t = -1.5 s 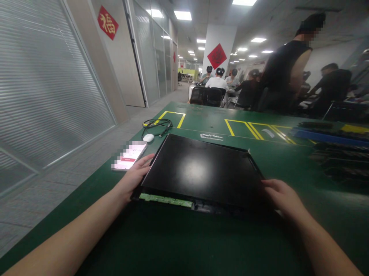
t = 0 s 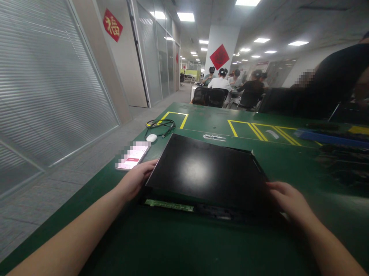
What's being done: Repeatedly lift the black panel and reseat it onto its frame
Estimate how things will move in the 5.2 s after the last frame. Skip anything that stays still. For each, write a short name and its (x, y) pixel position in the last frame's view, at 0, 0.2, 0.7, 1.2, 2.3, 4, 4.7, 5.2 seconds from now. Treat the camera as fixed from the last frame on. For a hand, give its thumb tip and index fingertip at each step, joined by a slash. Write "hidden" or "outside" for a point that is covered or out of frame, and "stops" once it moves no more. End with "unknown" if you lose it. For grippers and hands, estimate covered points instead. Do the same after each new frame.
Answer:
black display panel: (207, 171) (208, 171) (207, 171) (206, 168) (226, 169) hidden (297, 168) (297, 168)
left hand: (161, 169)/(167, 161) (161, 162)/(166, 163) (166, 170)/(167, 161) (164, 168)/(167, 159) (162, 168)/(167, 158) (169, 185)/(172, 176) (169, 185)/(172, 175) (170, 188)/(172, 175)
right hand: (271, 189)/(265, 186) (271, 189)/(266, 185) (272, 188)/(266, 185) (270, 189)/(265, 185) (294, 184)/(296, 182) unknown

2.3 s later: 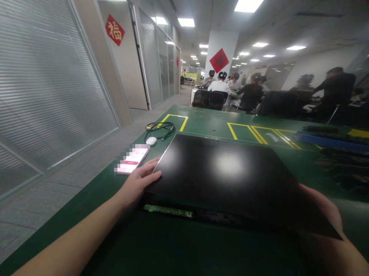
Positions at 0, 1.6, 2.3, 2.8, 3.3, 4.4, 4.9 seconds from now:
black display panel: (226, 173) hidden (297, 172) (298, 172) (298, 172) (300, 166) (238, 175)
left hand: (162, 172)/(166, 162) (168, 189)/(172, 179) (168, 189)/(172, 179) (169, 192)/(172, 178) (169, 192)/(172, 178) (169, 182)/(173, 171) (151, 159)/(171, 162)

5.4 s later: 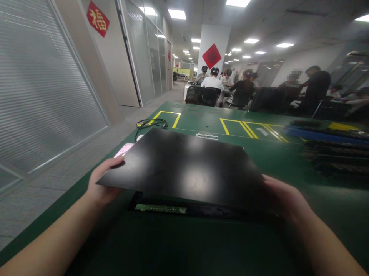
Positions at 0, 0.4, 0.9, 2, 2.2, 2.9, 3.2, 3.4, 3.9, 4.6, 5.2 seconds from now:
black display panel: (189, 166) (186, 160) (195, 164) (198, 170) stops
left hand: (127, 159)/(129, 158) (131, 158)/(136, 153) (145, 162)/(150, 152) (155, 169)/(158, 158) (155, 170)/(159, 158) (155, 173)/(158, 159) (156, 176)/(156, 161) (156, 175)/(156, 161) (157, 175)/(157, 161) (158, 176)/(159, 159) (159, 176)/(159, 163)
right hand: (261, 184)/(251, 174) (259, 182)/(254, 174) (264, 180)/(262, 177) (267, 182)/(264, 183) (266, 181)/(264, 183) (265, 182)/(264, 184) (266, 180)/(264, 183) (266, 180)/(264, 183) (265, 181)/(263, 183) stops

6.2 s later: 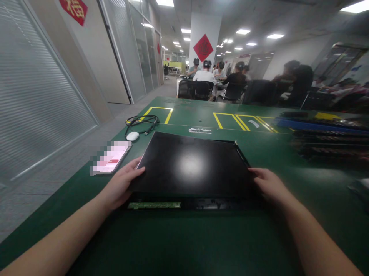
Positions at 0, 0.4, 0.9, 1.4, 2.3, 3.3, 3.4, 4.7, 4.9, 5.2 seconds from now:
left hand: (152, 170)/(153, 158) (151, 173)/(150, 161) (151, 173)/(148, 162) (152, 173)/(153, 159) (151, 171)/(151, 155) (152, 173)/(152, 155) (152, 173)/(152, 155) (146, 165)/(148, 156) (147, 168)/(149, 161) (148, 171)/(149, 164)

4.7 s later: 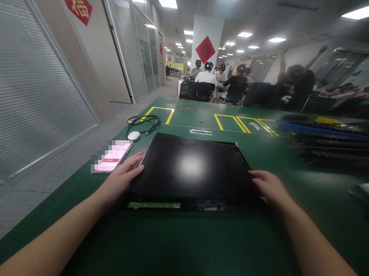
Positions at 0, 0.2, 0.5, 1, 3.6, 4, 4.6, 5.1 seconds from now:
left hand: (147, 165)/(149, 156) (148, 168)/(150, 160) (148, 171)/(149, 163) (148, 172)/(149, 165) (146, 172)/(149, 165) (148, 172)/(149, 162) (146, 194)/(155, 173) (146, 196)/(158, 178)

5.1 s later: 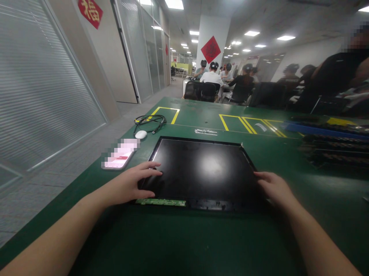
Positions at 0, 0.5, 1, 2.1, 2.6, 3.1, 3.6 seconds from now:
left hand: (153, 193)/(164, 176) (153, 193)/(163, 178) (149, 169)/(151, 164) (146, 162)/(148, 155) (147, 162)/(149, 155) (152, 162)/(148, 153) (152, 165)/(154, 154)

